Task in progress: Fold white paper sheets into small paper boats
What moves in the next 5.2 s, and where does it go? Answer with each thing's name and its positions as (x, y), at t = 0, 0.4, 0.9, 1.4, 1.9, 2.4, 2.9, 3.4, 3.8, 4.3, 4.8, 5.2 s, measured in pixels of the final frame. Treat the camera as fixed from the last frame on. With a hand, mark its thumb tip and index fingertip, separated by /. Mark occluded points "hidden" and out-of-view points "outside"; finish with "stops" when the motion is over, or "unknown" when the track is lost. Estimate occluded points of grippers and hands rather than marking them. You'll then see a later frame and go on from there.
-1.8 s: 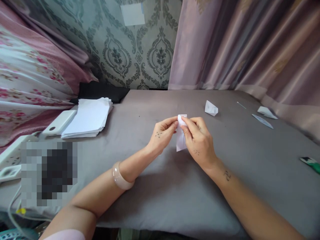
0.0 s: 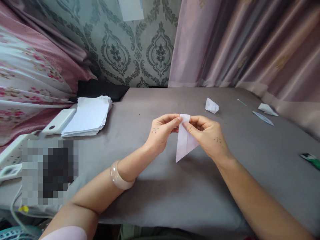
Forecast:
white paper folded into a boat: (185, 139) (179, 140) (177, 143) (181, 142) (178, 144) (179, 146) (185, 137) (185, 135) (171, 124) (174, 135) stops
left hand: (184, 118)/(183, 119) (180, 119)/(178, 122) (183, 118)/(180, 120) (185, 120)/(181, 123) (184, 121)/(180, 124) (183, 125)/(179, 126) (183, 128)/(184, 129) (185, 134)/(185, 131) (171, 130)/(170, 129) (166, 132)/(168, 128) (167, 136)/(172, 136) (167, 141)/(170, 143)
right hand: (183, 123)/(183, 120) (181, 126)/(179, 119) (189, 131)/(176, 122) (183, 123)/(180, 123) (180, 127)/(179, 128) (180, 127)/(179, 130) (188, 120)/(187, 122) (187, 121)/(186, 122) (175, 129)/(184, 119) (184, 134)/(180, 123) (184, 138)/(172, 133) (185, 136)/(175, 134)

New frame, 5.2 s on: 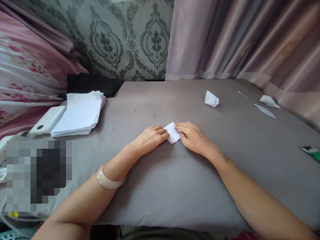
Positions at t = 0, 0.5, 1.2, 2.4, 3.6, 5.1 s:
white paper folded into a boat: (172, 133) (172, 133) (172, 133) (174, 135) (175, 124) (175, 129)
left hand: (165, 138)/(168, 140) (163, 135)/(169, 138) (166, 128)/(163, 131) (170, 129)/(171, 123) (171, 124)/(170, 118) (167, 129)/(169, 127)
right hand: (183, 132)/(173, 130) (181, 133)/(172, 135) (178, 129)/(177, 134) (179, 131)/(179, 128) (184, 125)/(177, 125) (184, 131)/(187, 134)

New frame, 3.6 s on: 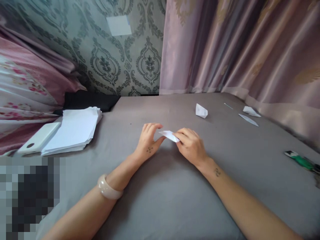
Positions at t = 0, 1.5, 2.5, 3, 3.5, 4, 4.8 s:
white paper folded into a boat: (170, 136) (170, 141) (172, 140) (171, 141) (171, 145) (171, 141) (171, 137)
left hand: (165, 136)/(164, 130) (162, 141)/(164, 139) (169, 143)/(167, 147) (168, 144)/(168, 134) (172, 150)/(170, 136) (171, 141)/(169, 142) (173, 142)/(170, 140)
right hand: (178, 137)/(172, 136) (179, 142)/(182, 144) (179, 144)/(181, 149) (176, 144)/(175, 141) (175, 145)/(176, 137) (183, 136)/(183, 131) (176, 142)/(176, 141)

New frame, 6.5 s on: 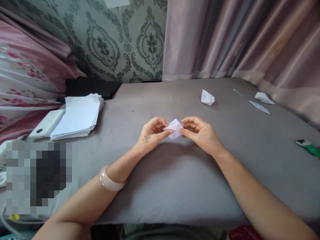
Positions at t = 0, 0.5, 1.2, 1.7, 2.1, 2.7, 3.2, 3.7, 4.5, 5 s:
white paper folded into a boat: (174, 129) (170, 132) (167, 126) (168, 130) (171, 123) (171, 131) (171, 131) (171, 130) (172, 129) (172, 127)
left hand: (174, 133)/(167, 126) (171, 124)/(171, 126) (165, 117)/(163, 121) (168, 125)/(167, 125) (170, 124)/(168, 124) (173, 128)/(173, 126) (171, 127)/(172, 127) (164, 126)/(165, 127) (165, 133)/(163, 129) (165, 126)/(159, 121)
right hand: (180, 130)/(182, 125) (176, 130)/(175, 126) (169, 120)/(171, 123) (169, 131)/(174, 137) (174, 122)/(172, 120) (175, 128)/(171, 130) (175, 128)/(171, 130) (180, 127)/(176, 126) (183, 134)/(181, 131) (179, 127)/(184, 126)

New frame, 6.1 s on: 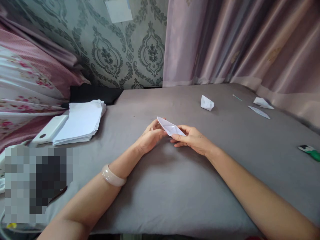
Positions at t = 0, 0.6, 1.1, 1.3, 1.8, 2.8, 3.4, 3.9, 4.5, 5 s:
white paper folded into a boat: (170, 128) (169, 138) (174, 139) (173, 141) (171, 134) (189, 133) (228, 106) (222, 102) (222, 101) (225, 101)
left hand: (168, 131)/(167, 122) (168, 131)/(168, 127) (171, 132)/(173, 133) (171, 131)/(172, 134) (169, 127)/(168, 131) (188, 119)/(186, 128) (188, 117)/(186, 123) (190, 118)/(187, 124) (190, 119)/(188, 125) (190, 121)/(187, 126)
right hand: (171, 135)/(169, 131) (172, 138)/(169, 137) (172, 139)/(175, 142) (173, 139)/(175, 142) (176, 130)/(177, 131) (201, 147)/(194, 152) (236, 114)/(228, 113) (228, 106)/(222, 107) (230, 105)/(224, 106) (232, 106)/(226, 107)

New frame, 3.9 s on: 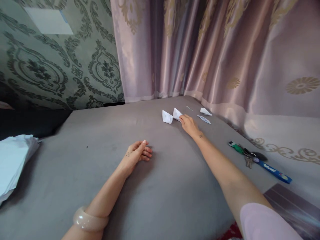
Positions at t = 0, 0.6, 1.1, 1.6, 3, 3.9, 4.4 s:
flat white paper sheet: (9, 163) (9, 163) (9, 163) (9, 163) (9, 163) (9, 163) (4, 158)
left hand: (149, 140)/(148, 145) (149, 141)/(149, 146) (150, 142)/(149, 146) (149, 143)/(149, 146) (151, 146)/(150, 147) (24, 173)/(29, 167) outside
right hand: (182, 119)/(178, 119) (183, 117)/(180, 118) (185, 118)/(182, 118) (179, 120)/(178, 118) (165, 147)/(164, 149) (130, 173)/(134, 172) (130, 173)/(134, 172)

